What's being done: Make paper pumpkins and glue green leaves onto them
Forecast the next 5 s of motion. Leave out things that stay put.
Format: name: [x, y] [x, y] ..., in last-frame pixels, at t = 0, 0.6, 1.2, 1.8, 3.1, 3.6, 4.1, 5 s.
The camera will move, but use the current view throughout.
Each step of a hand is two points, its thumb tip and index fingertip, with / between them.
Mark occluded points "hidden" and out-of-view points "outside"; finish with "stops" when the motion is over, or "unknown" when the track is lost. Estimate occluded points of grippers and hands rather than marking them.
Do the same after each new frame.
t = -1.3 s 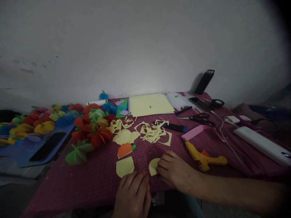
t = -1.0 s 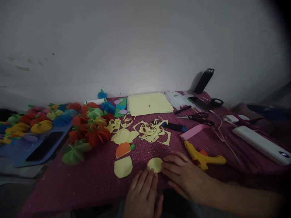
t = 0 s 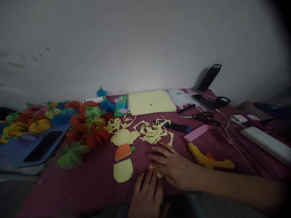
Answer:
yellow hot glue gun: [205, 160] [205, 160] [205, 160] [202, 161] [186, 165] [180, 167] [179, 171] [178, 172]
left hand: [171, 201]/[162, 179] [173, 199]/[167, 177] [176, 198]/[168, 175] [173, 201]/[168, 180] [171, 207]/[168, 184] [170, 207]/[167, 183] [168, 207]/[167, 184] [169, 209]/[168, 186]
right hand: [164, 176]/[150, 166] [187, 178]/[167, 169] [196, 167]/[178, 158] [220, 168]/[201, 154] [186, 179]/[185, 182] [180, 179]/[182, 179] [180, 179]/[177, 175] [181, 181]/[176, 179]

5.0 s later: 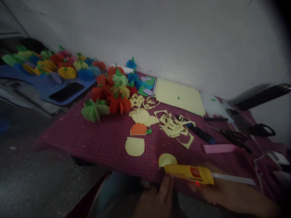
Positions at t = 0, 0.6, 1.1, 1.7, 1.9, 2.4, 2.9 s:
yellow hot glue gun: [192, 174] [191, 172] [190, 168] [191, 163] [192, 161] [192, 161] [195, 162]
left hand: [164, 198]/[170, 179] [163, 197]/[170, 178] [162, 196]/[169, 178] [163, 196]/[169, 177] [163, 196]/[170, 177] [161, 192]/[168, 171] [160, 192]/[167, 172]
right hand: [195, 184]/[186, 178] [193, 181]/[187, 180] [192, 176]/[190, 179] unknown

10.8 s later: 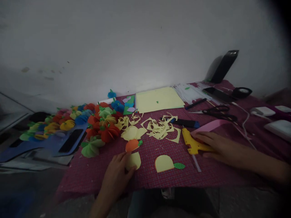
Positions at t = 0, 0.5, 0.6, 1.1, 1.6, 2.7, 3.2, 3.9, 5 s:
folded pale yellow paper cutout: [134, 161] [135, 161] [135, 161] [134, 160] [156, 165] [165, 162] stops
left hand: [132, 164]/[131, 153] [130, 164]/[133, 158] [130, 163]/[133, 159] [130, 155]/[131, 159] [154, 161]/[148, 165] [147, 164]/[149, 160] [148, 175]/[156, 169] [149, 176]/[158, 170] [149, 176]/[159, 170]
right hand: [203, 151]/[192, 136] [196, 160]/[185, 146] [194, 163]/[182, 149] [205, 152]/[197, 141] [184, 179]/[176, 161] [165, 155]/[166, 158] [163, 157]/[163, 160] stops

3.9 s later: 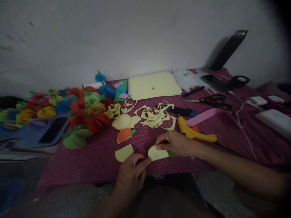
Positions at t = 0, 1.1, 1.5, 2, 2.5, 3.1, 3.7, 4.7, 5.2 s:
left hand: [142, 166]/[152, 159] [142, 166]/[153, 159] [142, 167]/[152, 159] [143, 167]/[152, 159] [143, 166]/[153, 159] [152, 165]/[160, 157] [163, 179]/[162, 158] [159, 174]/[159, 155] [164, 188]/[163, 160]
right hand: [157, 147]/[157, 149] [158, 148]/[157, 148] [158, 148]/[158, 147] [158, 147]/[158, 147] [167, 154]/[162, 158] [171, 165]/[164, 162] [172, 162]/[163, 157] [183, 148]/[169, 146] [165, 162]/[158, 157]

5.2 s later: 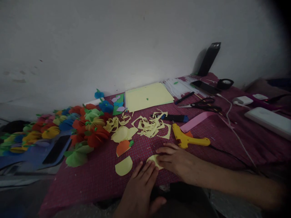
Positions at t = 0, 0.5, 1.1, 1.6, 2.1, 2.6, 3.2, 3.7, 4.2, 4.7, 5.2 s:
yellow hot glue gun: [184, 139] [180, 138] [181, 137] [183, 136] [203, 146] [196, 151] [192, 152] [183, 151] [183, 148] [190, 151] [193, 151]
left hand: [164, 199]/[161, 170] [163, 191]/[158, 165] [173, 193]/[164, 166] [171, 192]/[161, 166] [140, 174]/[149, 163] [174, 196]/[161, 169] [178, 193]/[165, 164] [181, 199]/[167, 172] [177, 194]/[156, 163] [180, 198]/[162, 161] [185, 197]/[164, 160]
right hand: [164, 171]/[157, 167] [196, 146]/[182, 138] [197, 145]/[185, 133] [196, 141]/[183, 131] [204, 161]/[199, 153] [194, 167]/[190, 165] [192, 167]/[189, 166] [182, 165]/[179, 163] [182, 161]/[181, 161] [189, 164]/[187, 162] [192, 165]/[187, 161]

